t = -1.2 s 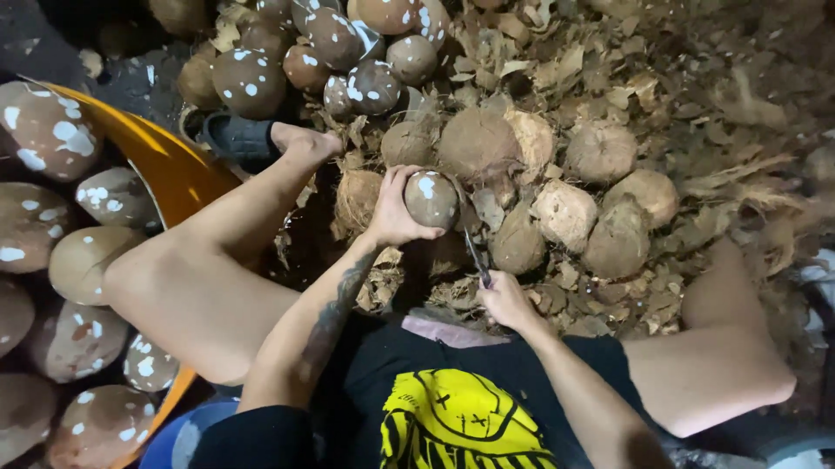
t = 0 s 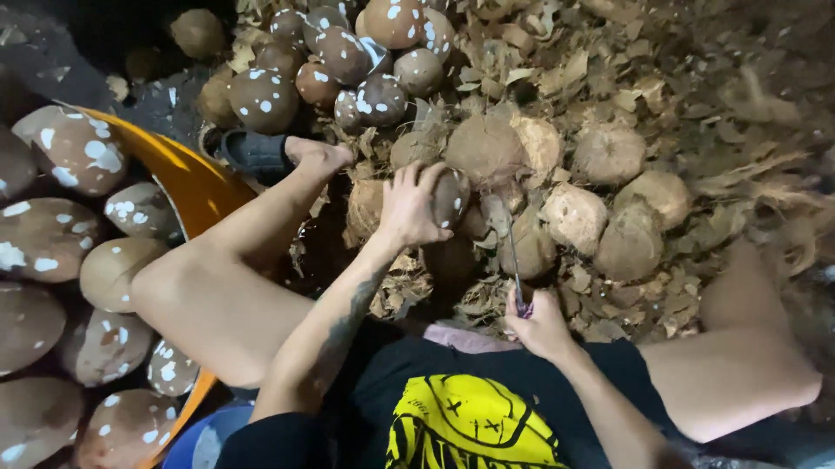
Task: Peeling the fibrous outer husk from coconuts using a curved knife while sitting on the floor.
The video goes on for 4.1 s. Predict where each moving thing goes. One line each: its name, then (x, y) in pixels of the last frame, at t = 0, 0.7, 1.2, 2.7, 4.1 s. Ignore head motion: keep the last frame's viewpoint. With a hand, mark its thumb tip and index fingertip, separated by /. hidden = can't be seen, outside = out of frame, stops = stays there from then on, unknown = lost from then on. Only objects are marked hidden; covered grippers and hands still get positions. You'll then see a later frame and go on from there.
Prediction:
white-spotted brown coconut: (440, 198) (425, 207) (425, 206) (428, 206) (426, 194)
curved knife with purple handle: (514, 264) (513, 348) (516, 274) (488, 249) (532, 238)
left hand: (449, 238)/(441, 166) (432, 238)/(415, 172) (435, 239)/(410, 174) (417, 209)/(411, 161) (404, 197)/(412, 154)
right hand: (507, 322)/(511, 324) (483, 281)/(483, 285) (473, 290)/(474, 292) (485, 280)/(485, 280) (517, 290)/(521, 293)

